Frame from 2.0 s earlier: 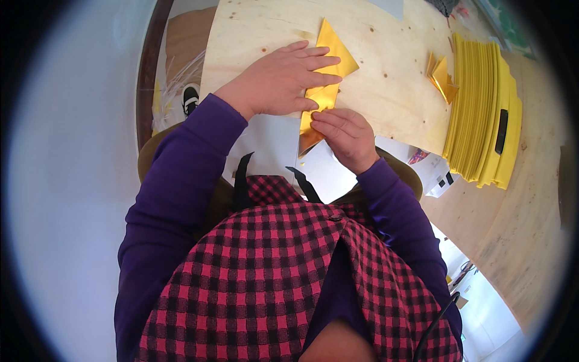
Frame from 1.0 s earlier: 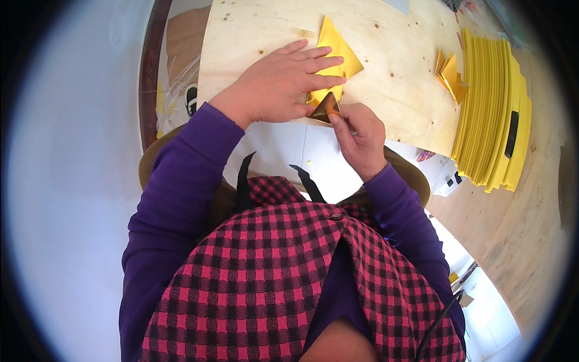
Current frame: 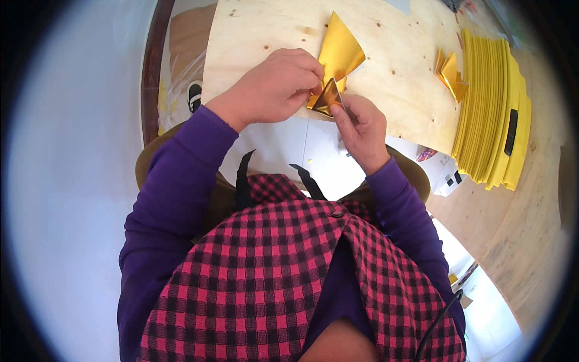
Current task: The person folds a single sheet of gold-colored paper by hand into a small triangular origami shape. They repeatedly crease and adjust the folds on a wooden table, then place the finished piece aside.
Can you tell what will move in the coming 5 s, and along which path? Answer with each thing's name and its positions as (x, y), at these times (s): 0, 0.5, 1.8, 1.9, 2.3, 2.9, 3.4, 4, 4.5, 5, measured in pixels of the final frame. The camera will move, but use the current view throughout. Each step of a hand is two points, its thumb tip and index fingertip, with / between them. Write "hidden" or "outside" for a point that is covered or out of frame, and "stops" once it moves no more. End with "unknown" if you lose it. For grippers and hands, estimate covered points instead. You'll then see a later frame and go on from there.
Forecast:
left hand: (305, 91)/(310, 92) (303, 114)/(302, 105) (305, 113)/(302, 106) (307, 114)/(302, 108) (307, 110)/(302, 105) (306, 111)/(303, 107) (306, 111)/(312, 97) (310, 108)/(318, 88) (307, 109)/(318, 77) (304, 104)/(324, 90)
right hand: (332, 108)/(335, 104) (332, 107)/(334, 103) (329, 110)/(333, 107) (328, 111)/(333, 108) (328, 121)/(330, 103) (332, 120)/(335, 102) (333, 116)/(336, 103) (335, 114)/(337, 99) (333, 108)/(339, 99) (338, 107)/(343, 96)

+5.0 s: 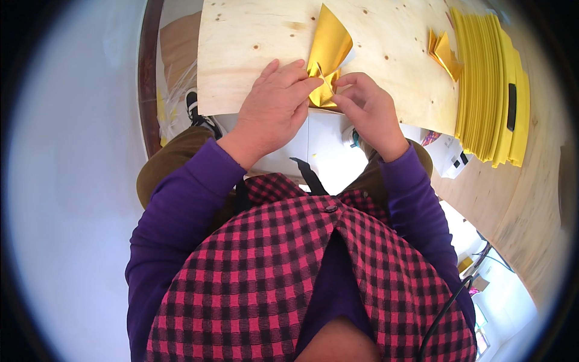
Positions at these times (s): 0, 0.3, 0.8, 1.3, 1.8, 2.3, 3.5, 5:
gold foil paper sheet: (327, 60) (327, 62) (326, 63) (320, 69) (321, 67) (320, 70) (313, 76) (314, 74)
left hand: (301, 98)/(319, 82) (300, 98)/(319, 80) (299, 101)/(320, 83) (303, 116)/(316, 90) (302, 112)/(313, 84) (299, 110)/(312, 85) (294, 114)/(309, 87) (293, 117)/(310, 87)
right hand: (335, 97)/(338, 86) (360, 111)/(360, 101) (333, 116)/(336, 98) (336, 115)/(336, 98) (336, 109)/(335, 100) (354, 136)/(351, 128) (329, 116)/(318, 125) (306, 174)/(301, 134)

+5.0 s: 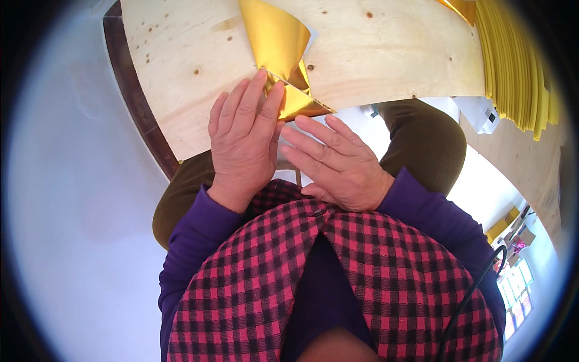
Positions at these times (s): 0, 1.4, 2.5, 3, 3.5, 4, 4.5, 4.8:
gold foil paper sheet: (282, 65) (276, 60) (277, 64) (280, 59) (280, 49) (283, 46) stops
left hand: (276, 122)/(280, 84) (274, 117)/(271, 78) (276, 118)/(274, 78) (268, 110)/(271, 78) (252, 106)/(264, 66) (287, 101)/(271, 59) (286, 104)/(275, 61) (289, 100)/(277, 59)
right hand: (305, 187)/(284, 149) (293, 180)/(281, 117) (309, 168)/(301, 110) (310, 162)/(302, 105) (310, 155)/(309, 99) (312, 150)/(310, 97) (316, 152)/(309, 100) (311, 151)/(303, 103)

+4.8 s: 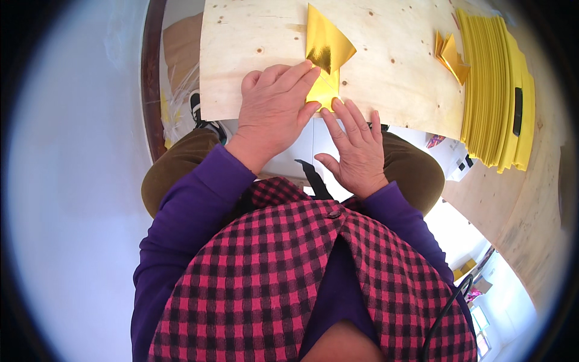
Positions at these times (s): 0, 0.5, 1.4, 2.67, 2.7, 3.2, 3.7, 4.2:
gold foil paper sheet: (326, 62) (323, 62) (325, 60) (331, 73) (331, 75) (320, 90) (329, 94) (329, 95)
left hand: (312, 106)/(318, 69) (311, 107)/(315, 72) (298, 100)/(316, 69) (322, 113)/(320, 107) (318, 109)/(316, 104) (294, 115)/(304, 106) (309, 137)/(323, 115) (315, 129)/(329, 111)
right hand: (313, 156)/(321, 112) (315, 152)/(322, 110) (322, 144)/(330, 106) (355, 95)/(350, 76) (354, 92)/(348, 75) (351, 73)/(333, 66) (344, 132)/(336, 85) (347, 128)/(334, 88)

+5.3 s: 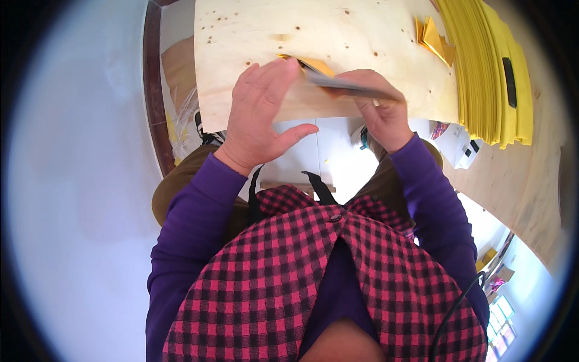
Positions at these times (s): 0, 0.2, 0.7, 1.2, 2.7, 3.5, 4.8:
gold foil paper sheet: (333, 81) (357, 57) (343, 80) (337, 103) (300, 99) (300, 100) (300, 84)
left hand: (312, 123)/(299, 64) (308, 106)/(266, 43) (308, 98)/(323, 78) (306, 84)/(324, 82) (285, 103)/(293, 90) unknown
right hand: (346, 95)/(343, 87) (388, 60)/(372, 72) (347, 91)/(331, 84) (348, 111)/(355, 82) (319, 124)/(310, 109) (317, 132)/(307, 122) (310, 113)/(310, 103)

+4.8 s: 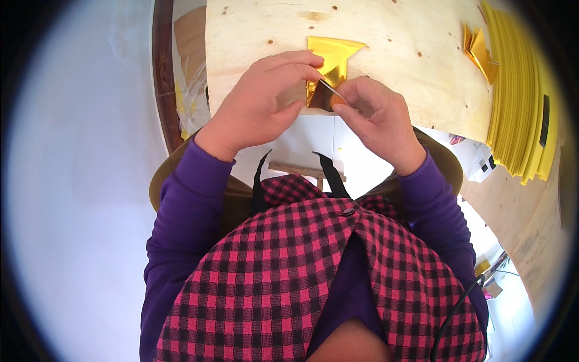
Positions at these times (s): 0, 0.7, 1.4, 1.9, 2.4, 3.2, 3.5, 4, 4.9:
left hand: (296, 100)/(303, 92) (300, 118)/(305, 113) (299, 117)/(305, 112) (299, 116)/(305, 112) (307, 113)/(309, 94) (309, 108)/(318, 86) stops
right hand: (336, 107)/(338, 96) (340, 123)/(338, 112) (338, 121)/(340, 114) (337, 120)/(341, 114) (337, 109)/(340, 102) (334, 104)/(337, 91) (364, 112)/(365, 90) (354, 126)/(358, 108) (353, 115)/(356, 111)

